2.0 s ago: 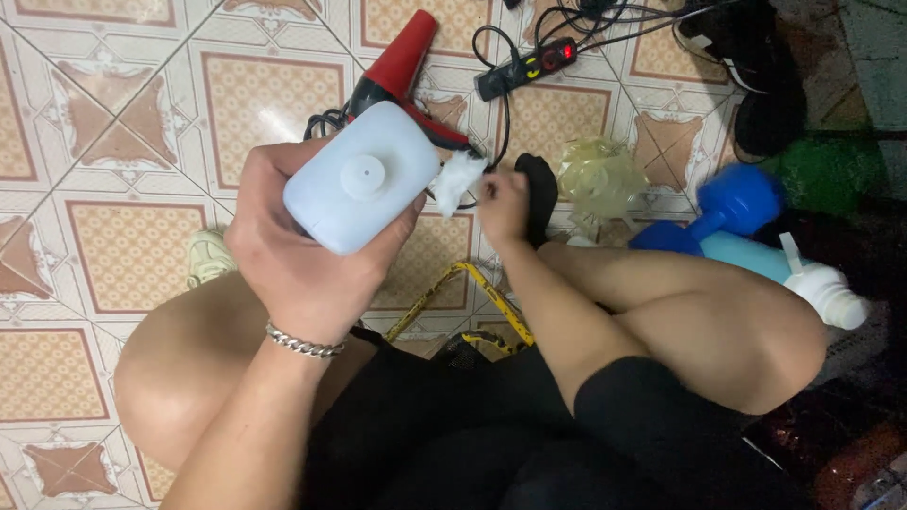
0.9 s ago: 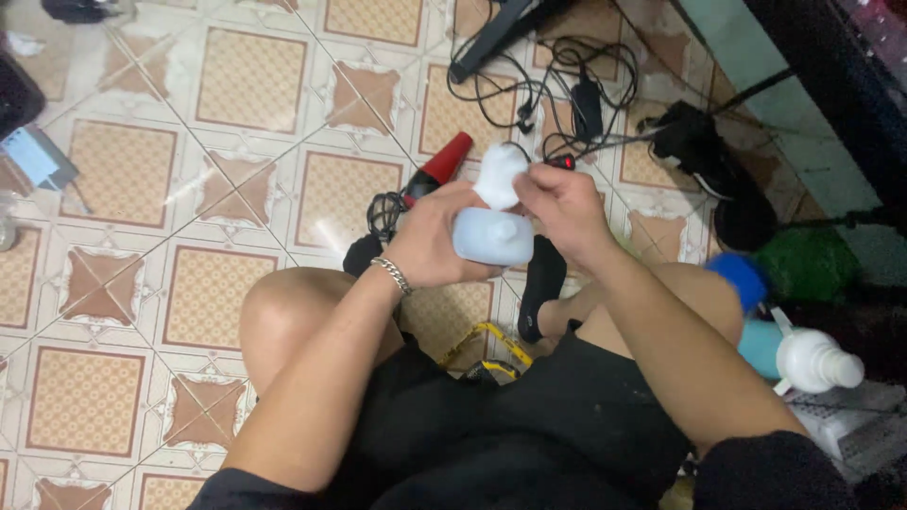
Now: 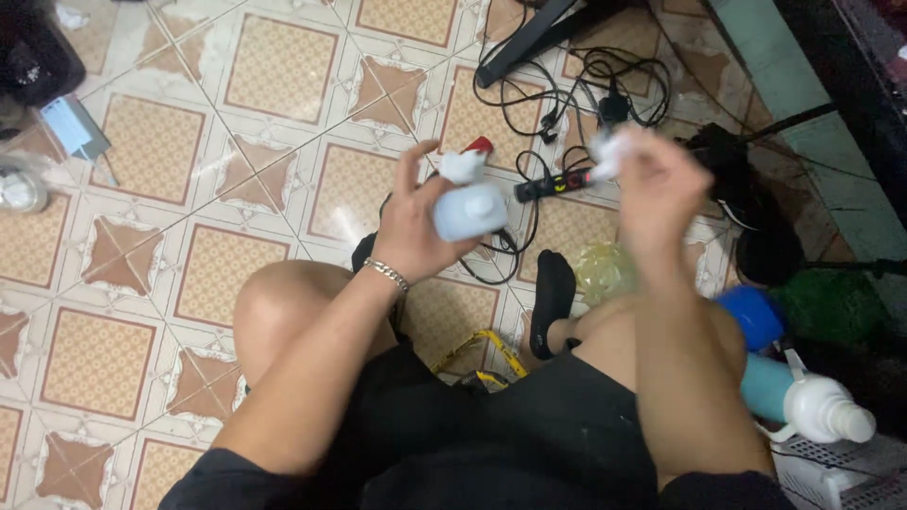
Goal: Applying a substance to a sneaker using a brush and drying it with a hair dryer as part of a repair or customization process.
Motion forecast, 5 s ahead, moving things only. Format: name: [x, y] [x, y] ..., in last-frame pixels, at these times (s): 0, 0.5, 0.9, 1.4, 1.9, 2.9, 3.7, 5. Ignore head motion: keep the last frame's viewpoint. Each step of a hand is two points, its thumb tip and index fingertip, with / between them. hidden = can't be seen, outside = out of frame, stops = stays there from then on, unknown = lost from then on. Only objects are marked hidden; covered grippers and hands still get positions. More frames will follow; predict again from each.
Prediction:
translucent white plastic bottle: [469, 213] [386, 161] [381, 157] [387, 157] [446, 158] [434, 154] stops
large white cotton wad: [461, 166] [516, 165] stops
small white cotton piece: [609, 153] [492, 197] [492, 194] [489, 194] [863, 318] outside outside outside
left hand: [474, 239]/[463, 189] [443, 155]/[455, 152] [457, 162]/[464, 163] [456, 159]/[466, 162] [460, 168]/[437, 136] [459, 181]/[420, 142] [458, 180]/[417, 142] [454, 191]/[416, 146]
right hand: [624, 155]/[632, 132] [490, 214]/[496, 173] [489, 216]/[497, 178] [485, 214]/[492, 179] [833, 335]/[883, 333] outside outside outside

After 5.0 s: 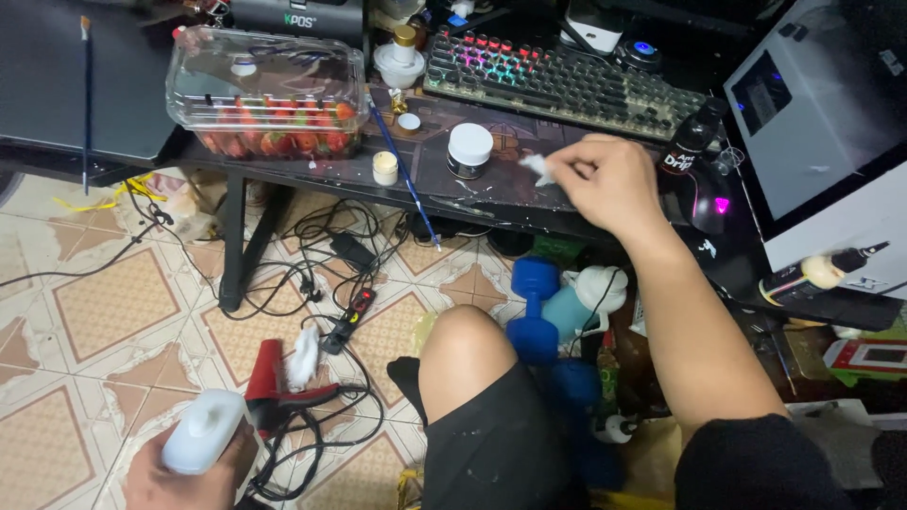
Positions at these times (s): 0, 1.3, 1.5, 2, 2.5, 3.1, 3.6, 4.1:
translucent white plastic bottle: [204, 432] [197, 438] [197, 437] [202, 438] [209, 443] [212, 445] [215, 440] [223, 443]
small white cotton piece: [536, 166] [553, 156] [538, 166] [547, 160] [538, 159] [542, 163] [534, 173] [464, 194]
left hand: [247, 436]/[184, 438] [242, 440]/[181, 441] [243, 438]/[182, 440] [247, 443]/[183, 445] [244, 444]/[184, 446] [247, 444]/[187, 445] [255, 446]/[194, 446] [258, 451]/[201, 444]
right hand: [562, 168]/[559, 167] [569, 164]/[570, 161] [561, 169]/[561, 164] [566, 162]/[568, 163] [556, 165]/[557, 165] [557, 170]/[559, 167] [553, 174]/[554, 173] [488, 193]/[485, 193]

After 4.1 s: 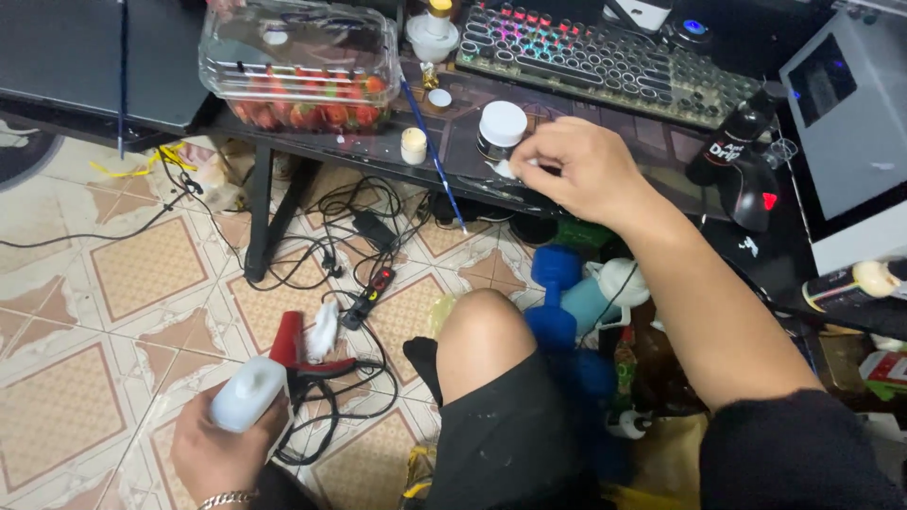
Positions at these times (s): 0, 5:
small white cotton piece: [503, 169] [830, 326]
black spray bottle: [731, 139] [877, 330]
right hand: [528, 169]/[525, 169] [832, 330]/[840, 326]

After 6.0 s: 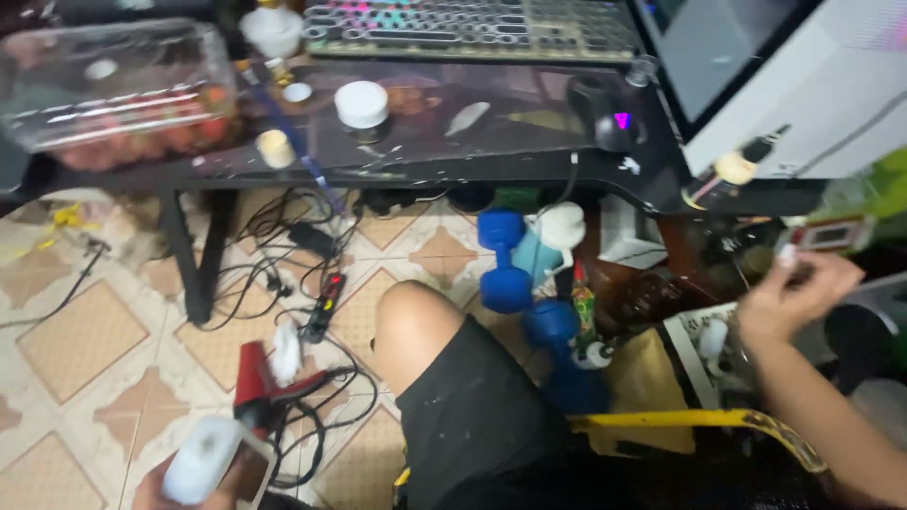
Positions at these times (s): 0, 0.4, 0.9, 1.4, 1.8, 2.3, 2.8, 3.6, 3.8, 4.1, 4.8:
translucent white plastic bottle: [208, 460] [209, 471] [208, 481] [235, 100] [271, 74] [289, 70] [333, 8] [85, 472] [133, 463] [158, 455] [151, 459]
small white cotton piece: [787, 255] [589, 265] [485, 87] [491, 100] [484, 100] [485, 106] [486, 123] [454, 134] [446, 151] [450, 135] [453, 140]
left hand: [243, 467]/[184, 464] [247, 471]/[187, 472] [287, 455]/[172, 453] [347, 75]/[345, 45] [367, 82]/[370, 63] [386, 77]/[385, 68] [361, 24]/outside [124, 458]/[49, 466] [163, 454]/[97, 467] [190, 448]/[125, 455] [186, 452]/[116, 454]
right hand: [780, 258]/[789, 259] [599, 250]/[609, 246] [491, 116]/[494, 91] [505, 114]/[500, 96] [499, 113]/[492, 94] [496, 125]/[493, 100] [485, 131]/[496, 110] [464, 133]/[468, 132] [457, 145]/[460, 147] [463, 129]/[463, 131] [462, 132]/[462, 132]

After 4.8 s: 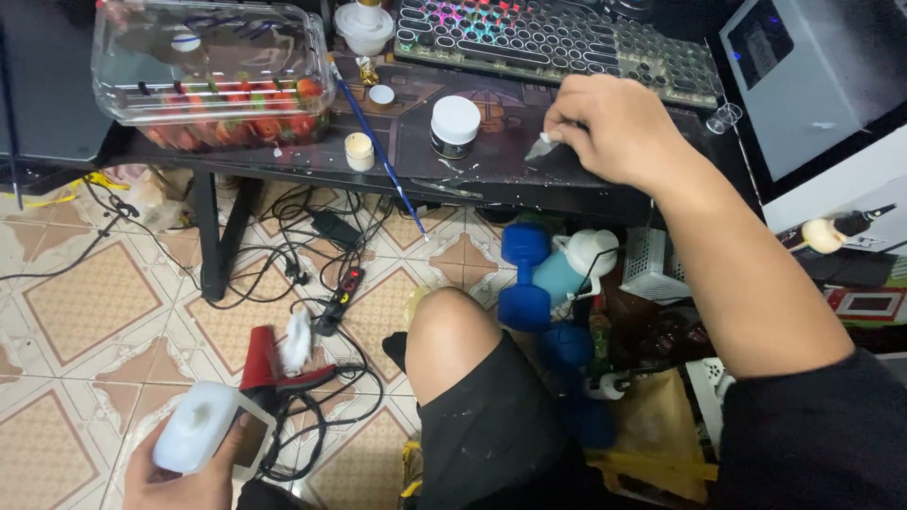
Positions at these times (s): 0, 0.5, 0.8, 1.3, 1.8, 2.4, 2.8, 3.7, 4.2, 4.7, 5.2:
small white cotton piece: [547, 137] [529, 130] [560, 157] [554, 144] [542, 133] [550, 135] [549, 134] [561, 147] [565, 140] [555, 132] [562, 131]
left hand: [240, 426]/[173, 422] [244, 422]/[184, 419] [234, 424]/[171, 423] [238, 422]/[173, 421] [235, 422]/[170, 422] [238, 425]/[174, 425] [241, 422]/[176, 425] [230, 433]/[162, 438] stops
right hand: [559, 130]/[559, 130] [543, 123]/[543, 127] [567, 147]/[568, 151] [566, 135]/[565, 137] [555, 125]/[554, 131] [564, 126]/[564, 130] [559, 126]/[565, 133] [571, 136]/[574, 142] [576, 132]/[578, 137] [563, 125]/[568, 129] [574, 123]/[577, 130]

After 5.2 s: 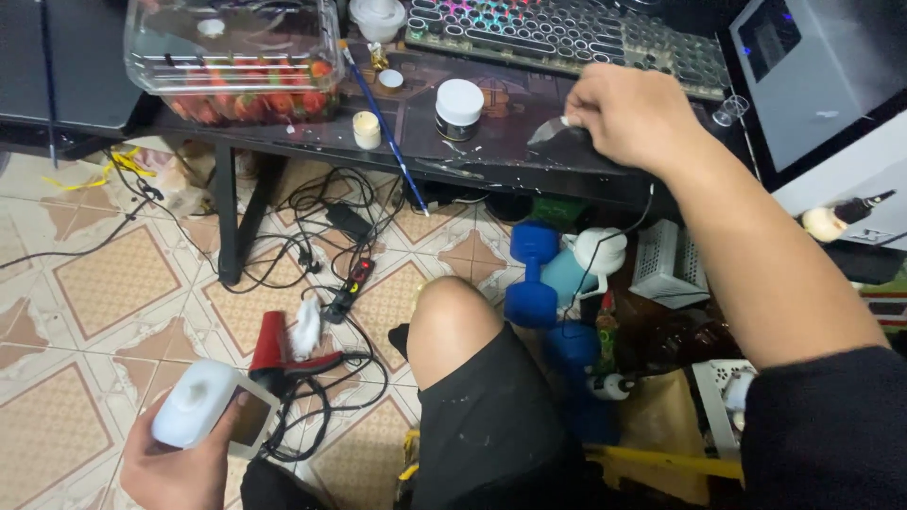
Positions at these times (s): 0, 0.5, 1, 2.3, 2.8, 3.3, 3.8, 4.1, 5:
small white cotton piece: [568, 120] [559, 113] [564, 117] [578, 120] [563, 129] [545, 133] [537, 131] [551, 139] [546, 138]
right hand: [580, 112]/[583, 119] [574, 106]/[575, 109] [579, 109]/[581, 118] [591, 112]/[593, 119] [571, 119]/[575, 126] [559, 123]/[560, 129] [549, 122]/[553, 127] [562, 127]/[566, 131] [560, 127]/[559, 131]

